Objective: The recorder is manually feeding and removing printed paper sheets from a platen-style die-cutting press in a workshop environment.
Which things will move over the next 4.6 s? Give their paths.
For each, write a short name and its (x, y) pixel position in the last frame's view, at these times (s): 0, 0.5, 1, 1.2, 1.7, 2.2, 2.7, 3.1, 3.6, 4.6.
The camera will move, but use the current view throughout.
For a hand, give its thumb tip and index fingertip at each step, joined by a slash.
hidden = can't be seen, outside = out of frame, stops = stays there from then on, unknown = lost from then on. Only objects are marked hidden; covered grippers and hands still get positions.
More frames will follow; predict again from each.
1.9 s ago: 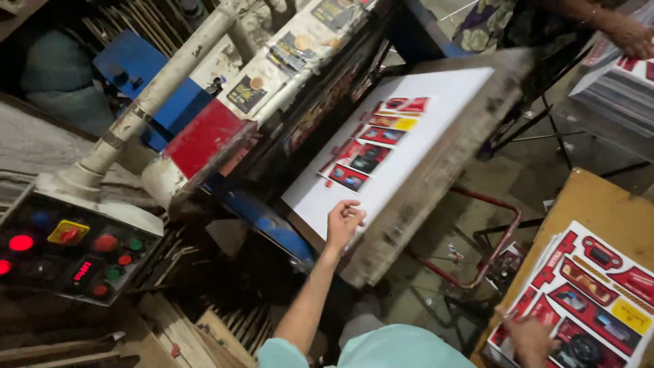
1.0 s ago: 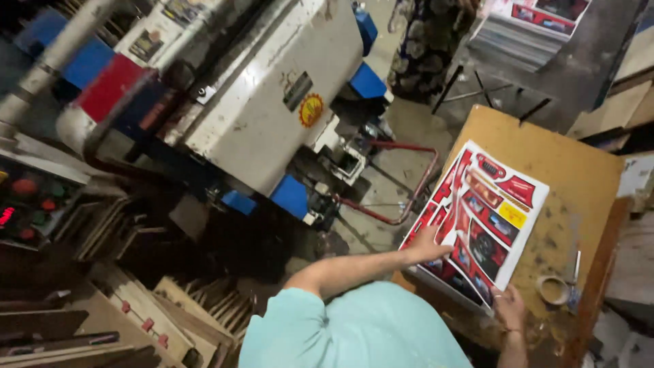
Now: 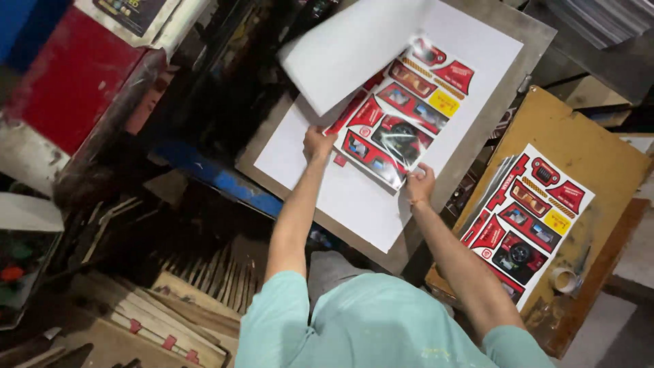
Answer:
red printed sticker sheet: (404, 114) (386, 84) (386, 84) (386, 84) (386, 84) (386, 84) (386, 84) hidden hidden hidden
red printed sticker sheet: (529, 225) (529, 225) (529, 225) (537, 255) (532, 233) (423, 114) (383, 95) (358, 64) stops
red printed sticker sheet: hidden hidden hidden hidden (527, 227) (527, 227) (527, 227) (527, 227) (527, 247) (462, 133)
left hand: (337, 134)/(323, 127) (303, 123)/(289, 117) (440, 257)/(438, 245) (455, 283)/(453, 269) (519, 274)/(514, 253) (349, 160)/(345, 153) (322, 128)/(315, 128) (319, 176)/(312, 163) (451, 274)/(453, 260) (367, 167)/(363, 158)
right hand: (410, 170)/(419, 161) (451, 179)/(455, 165) (460, 257)/(479, 264) (461, 258)/(473, 264) (521, 281)/(521, 265) (435, 174)/(447, 159) (411, 147)/(411, 134) (473, 239)/(481, 245) (466, 254)/(468, 259) (445, 206)/(448, 184)

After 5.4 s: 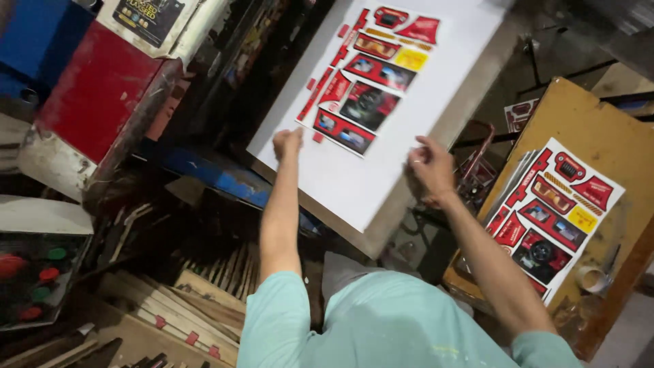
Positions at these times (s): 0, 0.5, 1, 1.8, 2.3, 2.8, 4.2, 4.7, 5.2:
red printed sticker sheet: (549, 220) (549, 220) (548, 235) (412, 97) (391, 87) hidden (315, 64) (315, 64) hidden
red printed sticker sheet: hidden hidden hidden (542, 214) (542, 214) (542, 214) (436, 103) (388, 81) (318, 8)
left hand: (302, 130)/(293, 133) (434, 238)/(430, 228) (489, 259)/(471, 244) (347, 148)/(344, 144) (327, 127)/(322, 126) (361, 192)/(358, 180) (370, 158)/(365, 151) (327, 115)/(316, 108) (589, 172)/(583, 162)
right hand: (413, 155)/(417, 139) (463, 249)/(483, 253) (509, 265)/(504, 256) (429, 157)/(439, 140) (423, 138)/(424, 124) (468, 233)/(485, 242) (452, 167)/(461, 152) (407, 130)/(416, 118) (462, 155)/(472, 150)

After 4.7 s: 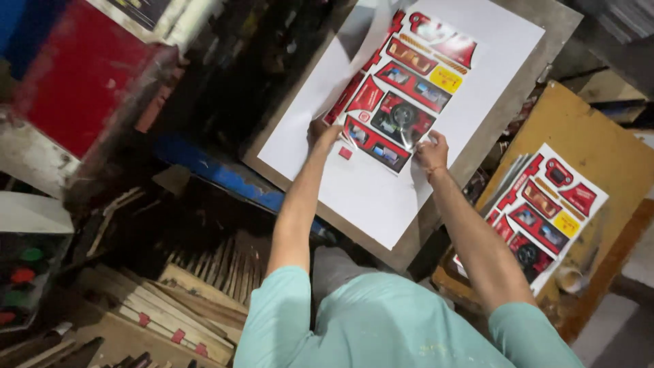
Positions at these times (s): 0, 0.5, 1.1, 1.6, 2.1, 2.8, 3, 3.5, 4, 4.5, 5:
red printed sticker sheet: (404, 94) (342, 21) (342, 21) (342, 21) (342, 21) hidden hidden hidden hidden hidden hidden
red printed sticker sheet: (539, 220) (539, 220) (534, 218) (513, 206) (434, 109) (572, 55) (592, 99) stops
red printed sticker sheet: hidden hidden hidden (559, 209) (559, 209) (559, 209) (538, 233) (531, 223) (550, 214) (449, 77) (400, 72)
left hand: (341, 125)/(328, 117) (603, 202)/(596, 189) (499, 262)/(490, 252) (532, 249)/(521, 235) (374, 144)/(367, 139) (638, 120)/(646, 98) outside (485, 251)/(479, 222) (568, 251)/(566, 228) (368, 127)/(357, 120) (329, 113)/(321, 111)
right hand: (421, 144)/(429, 132) (479, 177)/(489, 171) (478, 235)/(490, 241) (532, 256)/(537, 245) (447, 168)/(461, 157) (525, 237)/(546, 238) (513, 256)/(535, 256) (487, 249)/(505, 236) (526, 255)/(526, 240) (451, 145)/(461, 132) (430, 126)/(431, 116)

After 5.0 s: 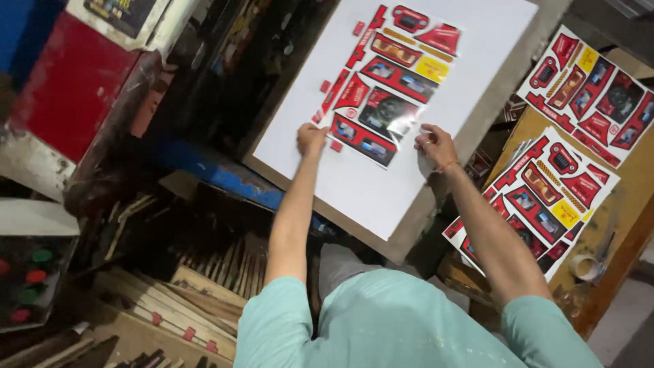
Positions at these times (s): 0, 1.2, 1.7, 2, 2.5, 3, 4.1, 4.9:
red printed sticker sheet: (388, 87) hidden (362, 135) hidden hidden hidden hidden hidden
red printed sticker sheet: (533, 204) (551, 230) (589, 213) (427, 105) (388, 78) hidden hidden outside
red printed sticker sheet: hidden hidden (531, 206) (531, 206) (531, 206) (515, 203) (495, 172) (477, 140)
left hand: (324, 129)/(317, 127) (493, 245)/(494, 226) (517, 242)/(520, 218) (350, 155)/(341, 148) (319, 120)/(312, 116) (423, 217)/(419, 201) (471, 221)/(464, 208) (399, 116)/(361, 90)
right hand: (421, 136)/(422, 126) (491, 271)/(508, 258) (542, 255)/(544, 234) (438, 160)/(448, 147) (421, 132)/(421, 121) (484, 253)/(505, 240) (528, 246)/(513, 234) (495, 175)/(506, 164)

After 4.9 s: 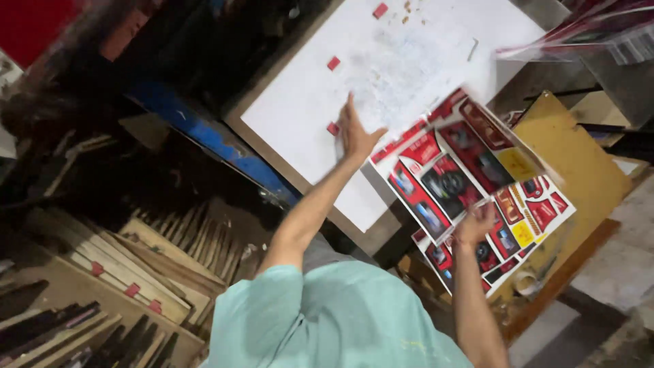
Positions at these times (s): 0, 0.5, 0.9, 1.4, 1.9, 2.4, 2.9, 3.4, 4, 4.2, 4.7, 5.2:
red printed sticker sheet: (460, 164) (471, 206) (460, 216) (504, 228) (475, 99) (406, 41) (323, 5) (323, 5) (323, 5) (323, 5) (323, 5) hidden
red printed sticker sheet: (506, 233) (506, 233) (506, 233) (506, 233) (506, 233) (506, 233) (506, 233) (488, 223) (492, 215) (493, 174) (408, 86) (372, 47)
left hand: (389, 131)/(355, 99) (422, 220)/(415, 182) (406, 233)/(406, 219) (481, 259)/(489, 244) (364, 143)/(362, 127) (331, 76)/(321, 72) (310, 126)/(302, 106) (412, 238)/(408, 227) (469, 241)/(471, 227) (451, 211)/(452, 193) (336, 119)/(328, 114) (286, 105)/(282, 102)
right hand: (474, 202)/(486, 193) (473, 243)/(481, 236) (456, 240)/(461, 233) (476, 247)/(477, 230) (466, 167)/(474, 144) (419, 100)/(427, 91) (450, 183)/(446, 180) (450, 280)/(477, 271) (473, 271)/(472, 257) (481, 247)/(478, 228) (400, 158)/(410, 149) (418, 153)/(420, 147)

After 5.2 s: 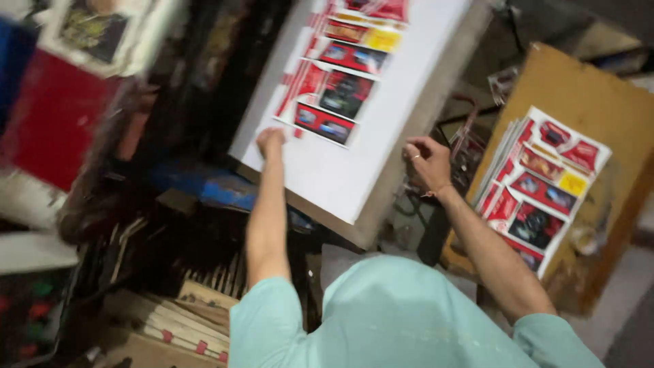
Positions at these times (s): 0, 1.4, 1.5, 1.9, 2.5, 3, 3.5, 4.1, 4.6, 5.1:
red printed sticker sheet: (542, 192) (538, 187) (543, 182) (415, 98) (338, 75) (338, 75) (338, 75) (338, 75) (338, 75) hidden
red printed sticker sheet: hidden (542, 186) (542, 186) (542, 186) (542, 186) (542, 186) (545, 202) (522, 156) (364, 66) (305, 37)
left hand: (283, 130)/(279, 129) (501, 221)/(489, 199) (487, 214)/(482, 192) (346, 138)/(337, 134) (290, 116)/(287, 114) (401, 208)/(400, 197) (479, 243)/(469, 232) (458, 188)/(452, 174) (309, 111)/(302, 112) (276, 124)/(270, 118)
right hand: (410, 148)/(411, 141) (508, 233)/(504, 215) (505, 227)/(501, 207) (425, 157)/(432, 142) (416, 140)/(415, 131) (463, 227)/(480, 229) (472, 227)/(479, 225) (510, 216)/(505, 194) (389, 124)/(397, 109) (445, 146)/(447, 144)

